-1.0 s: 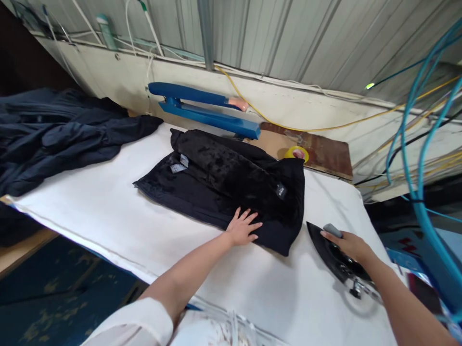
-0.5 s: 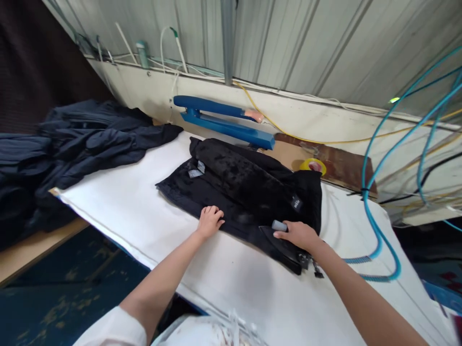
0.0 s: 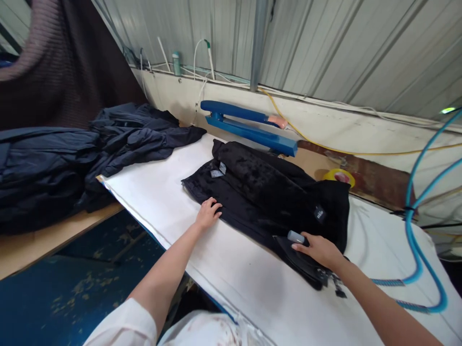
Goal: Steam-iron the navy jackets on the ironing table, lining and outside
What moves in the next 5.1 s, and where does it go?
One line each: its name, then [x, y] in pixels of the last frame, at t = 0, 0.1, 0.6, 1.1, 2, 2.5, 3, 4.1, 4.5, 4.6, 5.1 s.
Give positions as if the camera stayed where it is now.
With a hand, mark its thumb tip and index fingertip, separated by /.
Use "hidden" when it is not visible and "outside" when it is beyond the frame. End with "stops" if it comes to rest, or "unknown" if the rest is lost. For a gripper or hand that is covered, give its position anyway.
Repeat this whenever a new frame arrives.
black steam iron with blue hoses: [305, 259] [300, 259] [267, 238] [225, 213] [201, 199] [191, 190] [195, 196] [189, 187] [195, 194] [202, 200] [264, 239]
navy jacket with black fleece lining: [271, 202] [271, 202] [264, 195] [244, 184] stops
left hand: [220, 212]/[222, 206] [220, 213]/[222, 206] [208, 204]/[215, 201] [189, 181]/[193, 179] [186, 184]/[199, 176] [170, 169]/[177, 164] [167, 170]/[174, 166] [172, 162]/[176, 158] [175, 162]/[179, 159] [177, 166]/[181, 162] [210, 194]/[214, 193]
right hand: [293, 244]/[298, 239] [288, 241]/[294, 238] [254, 223]/[264, 221] [217, 201]/[228, 201] [194, 190]/[206, 191] [183, 180]/[196, 182] [188, 185]/[201, 188] [176, 176]/[189, 180] [181, 185]/[195, 189] [189, 191]/[204, 194] [250, 235]/[260, 230]

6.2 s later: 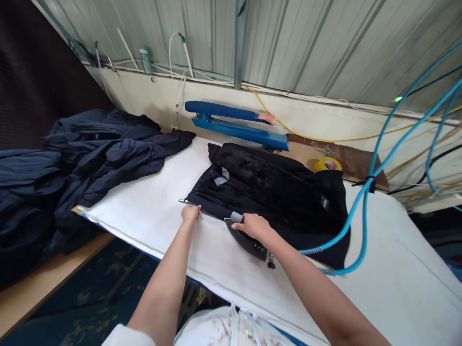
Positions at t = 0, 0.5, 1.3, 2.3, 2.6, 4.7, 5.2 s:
black steam iron with blue hoses: [249, 236] [244, 232] [298, 253] [354, 279] [355, 269] [384, 255] [384, 255]
navy jacket with black fleece lining: [273, 197] [268, 196] [261, 194] [261, 194] [261, 194] [266, 203] [271, 184]
right hand: [233, 225]/[243, 223] [228, 220]/[239, 218] [279, 241]/[287, 238] [338, 261]/[345, 262] [338, 248]/[345, 249] [270, 181]/[265, 179] [336, 201]/[323, 208]

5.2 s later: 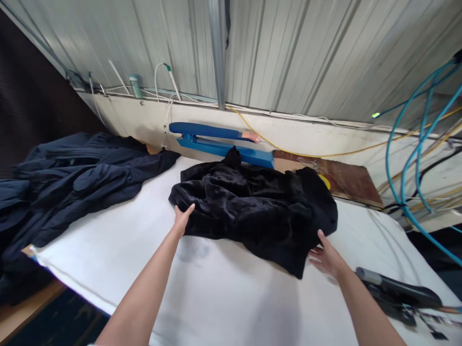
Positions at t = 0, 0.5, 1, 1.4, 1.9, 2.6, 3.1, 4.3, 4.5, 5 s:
black steam iron with blue hoses: [393, 296] [393, 296] [393, 296] [393, 296] [393, 296] [393, 296] [393, 296] [409, 316] [360, 317] [323, 301]
navy jacket with black fleece lining: [253, 207] [255, 216] [251, 225] [243, 220] [254, 229] [259, 225] [264, 231] [269, 233] stops
left hand: [195, 204]/[179, 202] [191, 208]/[180, 193] [183, 232]/[184, 218] [233, 269]/[239, 276] [276, 303]/[291, 295] [302, 293]/[307, 274] [314, 316]/[315, 294] [277, 293]/[280, 285] [267, 293]/[271, 286] [260, 290]/[263, 284]
right hand: [320, 226]/[309, 232] [318, 237]/[322, 238] unknown

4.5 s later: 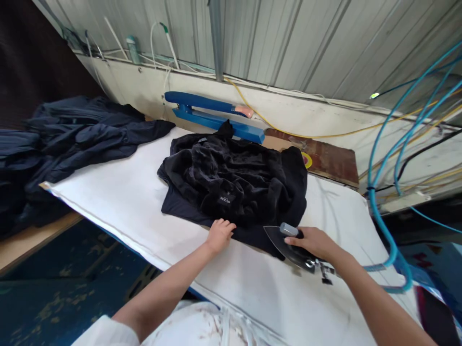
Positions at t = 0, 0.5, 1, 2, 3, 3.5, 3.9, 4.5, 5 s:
black steam iron with blue hoses: [296, 248] [272, 238] [269, 239] [271, 242] [248, 238] [240, 236] [229, 229] [211, 217] [197, 213]
navy jacket with black fleece lining: [237, 185] [237, 183] [236, 182] [238, 185] [238, 185] [238, 185] [237, 184] [221, 177] [222, 173]
left hand: [231, 231]/[236, 228] [226, 229]/[229, 225] [209, 223]/[210, 215] [221, 221]/[205, 206] [210, 220]/[202, 206] [198, 211]/[197, 201] [195, 211]/[188, 198] [173, 198]/[174, 196] [182, 187]/[179, 185]
right hand: [289, 235]/[298, 238] [257, 232]/[267, 227] [253, 232]/[261, 225] [252, 229]/[261, 223] [232, 227]/[243, 222] [224, 225]/[235, 222] [212, 215]/[224, 212] [195, 204]/[208, 203] [182, 201]/[196, 200]

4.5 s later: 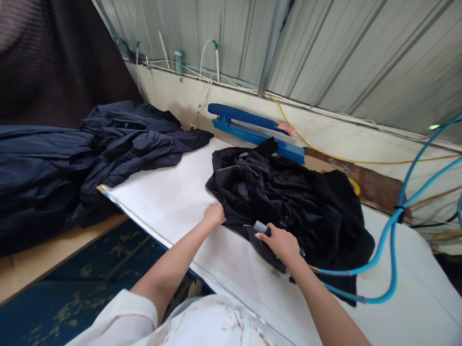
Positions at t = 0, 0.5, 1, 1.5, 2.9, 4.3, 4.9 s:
black steam iron with blue hoses: [271, 248] [254, 239] [251, 237] [238, 216] [257, 242] [257, 245] [255, 233]
navy jacket with black fleece lining: [289, 207] [283, 200] [281, 200] [278, 196] [275, 199] stops
left hand: [225, 220]/[224, 216] [232, 207]/[227, 204] [227, 202]/[234, 194] [218, 188]/[219, 191] [214, 191]/[216, 193] [226, 203]/[223, 204] [225, 203]/[222, 203]
right hand: [258, 233]/[267, 231] [243, 227]/[253, 226] [240, 223]/[250, 223] [228, 202]/[238, 203] [246, 223]/[257, 224] [244, 231]/[253, 227] [244, 216]/[253, 215]

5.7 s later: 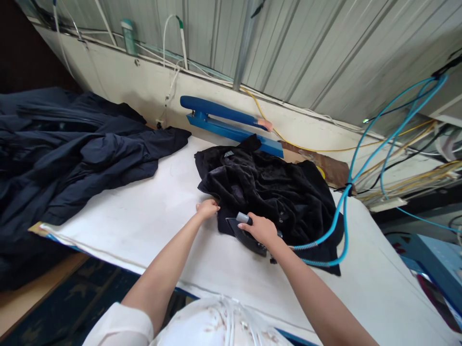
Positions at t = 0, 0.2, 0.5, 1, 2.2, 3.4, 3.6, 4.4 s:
black steam iron with blue hoses: [253, 235] [251, 235] [260, 256] [288, 259] [329, 269] [336, 270] [335, 271] [328, 277]
navy jacket with black fleece lining: [270, 197] [269, 196] [269, 196] [267, 199] [261, 199] stops
left hand: [219, 207]/[217, 210] [219, 206]/[217, 209] [224, 209]/[219, 208] [223, 209]/[217, 209] [270, 247]/[271, 250] [289, 253]/[281, 232] [281, 247]/[277, 229] [263, 233]/[268, 226]
right hand: [240, 224]/[247, 219] [238, 226]/[245, 221] [250, 249]/[256, 241] [275, 249]/[279, 243] [317, 254]/[316, 246] [326, 263]/[323, 254] [324, 264]/[322, 256] [317, 274]/[316, 263]

